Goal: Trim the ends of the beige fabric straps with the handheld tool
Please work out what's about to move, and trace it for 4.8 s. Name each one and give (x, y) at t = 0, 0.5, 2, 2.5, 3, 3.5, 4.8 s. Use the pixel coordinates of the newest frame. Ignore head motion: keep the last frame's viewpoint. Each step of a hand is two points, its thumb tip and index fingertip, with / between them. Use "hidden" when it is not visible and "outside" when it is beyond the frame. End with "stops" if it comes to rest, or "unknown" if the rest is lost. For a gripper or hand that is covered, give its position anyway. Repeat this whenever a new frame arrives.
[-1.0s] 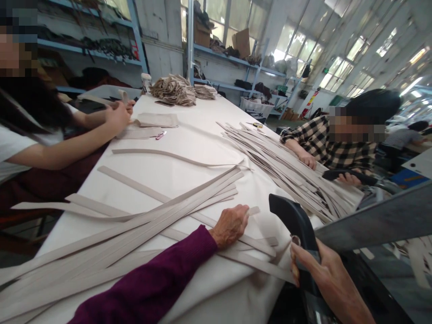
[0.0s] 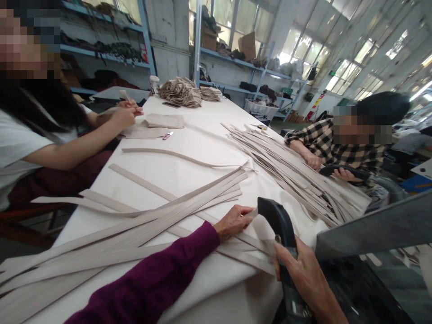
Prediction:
black handheld trimming tool with hose: (285, 236) (290, 233) (269, 226) (268, 234) (267, 229) (272, 229) (291, 233)
beige fabric strap: (248, 217) (247, 241) stops
beige fabric strap: hidden (225, 199) (239, 210) (241, 199) (241, 202) stops
left hand: (257, 220)/(264, 224) (225, 198)/(226, 198) (251, 210)/(255, 204) (249, 200)/(254, 202) (251, 205)/(250, 211) (249, 205)/(249, 206) (247, 207)/(244, 204)
right hand: (277, 240)/(278, 250) (278, 239)/(281, 250) (259, 226)/(262, 233) (258, 237)/(262, 250) (256, 233)/(258, 241) (261, 233)/(264, 243) (281, 239)/(285, 256)

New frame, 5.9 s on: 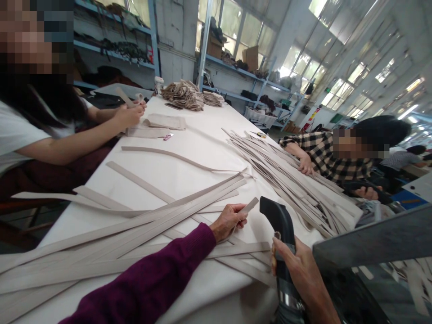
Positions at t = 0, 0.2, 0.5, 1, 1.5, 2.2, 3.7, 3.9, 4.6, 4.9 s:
black handheld trimming tool with hose: (284, 235) (282, 239) (287, 235) (275, 241) (285, 235) (281, 242) (272, 238) (278, 230) (266, 239) (268, 240)
beige fabric strap: (244, 211) (244, 211) (243, 215) (238, 213) (255, 225) (244, 235) hidden hidden hidden hidden
beige fabric strap: hidden hidden hidden hidden hidden (224, 198) (238, 218) (241, 219) (234, 219) (229, 210)
left hand: (251, 216)/(255, 211) (252, 216)/(254, 215) (249, 218)/(252, 209) (247, 216)/(247, 218) (254, 229)/(259, 237) (228, 211)/(230, 204) (248, 213)/(253, 207) (250, 215)/(256, 212) (246, 209)/(246, 210) (237, 207)/(238, 205)
right hand: (275, 235)/(277, 247) (272, 242)/(272, 253) (276, 234)/(277, 244) (265, 245)/(266, 257) (273, 232)/(275, 242) (271, 246)/(273, 258) (263, 239)/(264, 248) (268, 233)/(269, 242) (256, 240)/(259, 250) (258, 250)/(261, 263)

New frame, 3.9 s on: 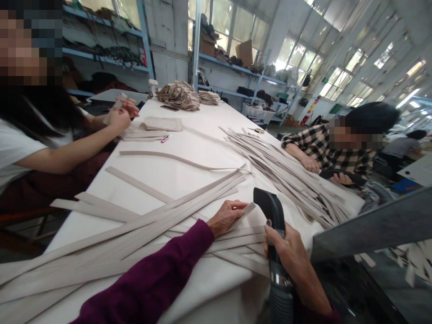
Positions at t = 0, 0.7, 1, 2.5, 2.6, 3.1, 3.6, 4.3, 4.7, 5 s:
black handheld trimming tool with hose: (277, 226) (265, 236) (267, 236) (262, 240) (262, 241) (259, 230) (262, 237) (277, 235) (266, 243) (247, 235)
beige fabric strap: (241, 217) (234, 217) (229, 208) (229, 214) (229, 215) (230, 216) (228, 215) (228, 209) (226, 211) (222, 210)
left hand: (250, 213)/(255, 210) (246, 207)/(245, 208) (237, 205)/(238, 204) (242, 215)/(239, 212) (243, 215)/(240, 213) (243, 215)/(243, 213) (242, 212)/(239, 211) (236, 194)/(242, 202) (233, 196)/(241, 199) (224, 188)/(243, 197)
right hand: (267, 229)/(269, 238) (255, 237)/(259, 247) (257, 247)/(261, 260) (252, 246)/(254, 254) (252, 247)/(254, 255) (251, 234)/(255, 243) (253, 242)/(254, 252) (265, 241)/(268, 252) (255, 251)/(258, 260) (240, 243)/(243, 252)

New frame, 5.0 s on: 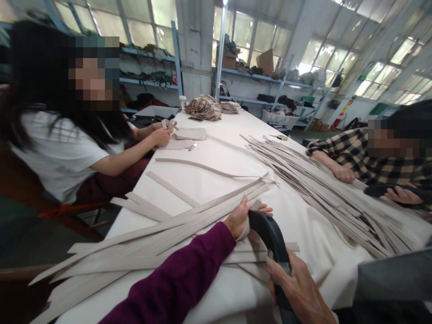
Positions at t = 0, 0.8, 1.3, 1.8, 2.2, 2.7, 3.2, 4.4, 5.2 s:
black handheld trimming tool with hose: (276, 248) (320, 248) (310, 242) (324, 251) (322, 252) (337, 270) (323, 264) (306, 254) (299, 253)
beige fabric strap: (248, 219) (261, 225) (275, 233) (277, 239) (277, 239) (277, 239) hidden hidden hidden
beige fabric strap: hidden hidden hidden (248, 197) (256, 197) (251, 206) (265, 215) stops
left hand: (249, 195)/(269, 207) (270, 229)/(272, 226) (280, 239)/(282, 247) (245, 204)/(245, 202) (252, 208)/(253, 206) (248, 210)/(250, 208) (270, 220)/(272, 221) (276, 222)/(274, 225) (275, 220)/(271, 228)
right hand: (269, 255)/(272, 266) (305, 249)/(308, 263) (299, 244)/(301, 254) (311, 256)/(315, 271) (310, 257)/(313, 270) (320, 265)/(324, 280) (310, 268)/(312, 282) (294, 253)/(298, 262) (290, 251)/(293, 261)

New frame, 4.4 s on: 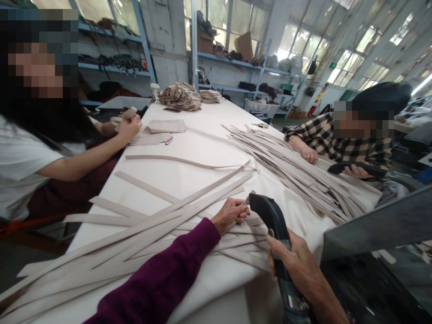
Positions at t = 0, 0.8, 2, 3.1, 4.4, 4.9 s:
black handheld trimming tool with hose: (278, 232) (272, 233) (282, 239) (295, 231) stops
beige fabric strap: (242, 206) (242, 205) (246, 208) (250, 220) (252, 216) hidden
beige fabric strap: hidden hidden hidden (237, 184) (236, 184) (256, 193)
left hand: (253, 207)/(252, 210) (252, 205)/(249, 213) (251, 211)/(253, 212) (246, 223)/(248, 226) (226, 193)/(226, 192) (237, 202)/(241, 201)
right hand: (267, 233)/(271, 241) (264, 232)/(267, 241) (270, 242)/(274, 253) (283, 232)/(286, 243) (288, 236)/(290, 248) (287, 232)/(288, 242)

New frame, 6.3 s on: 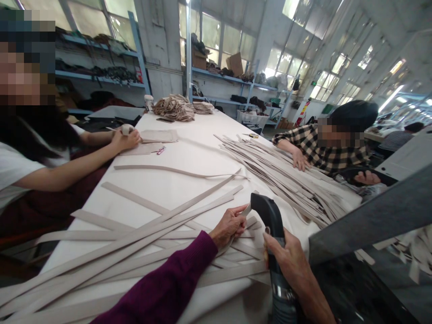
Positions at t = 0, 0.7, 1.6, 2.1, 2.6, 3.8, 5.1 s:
black handheld trimming tool with hose: (274, 230) (289, 226) (278, 238) (279, 234) (283, 232) (286, 236) (275, 224)
left hand: (248, 222)/(249, 204) (245, 223)/(250, 204) (244, 222)/(248, 202) (245, 223)/(250, 203) (245, 223)/(250, 204) (244, 225)/(254, 216) (249, 210)/(250, 201)
right hand: (263, 232)/(268, 240) (278, 225)/(280, 233) (266, 241)/(269, 250) (269, 233)/(272, 241) (272, 231)/(275, 240) (276, 242)/(277, 250) (265, 225)/(268, 233)

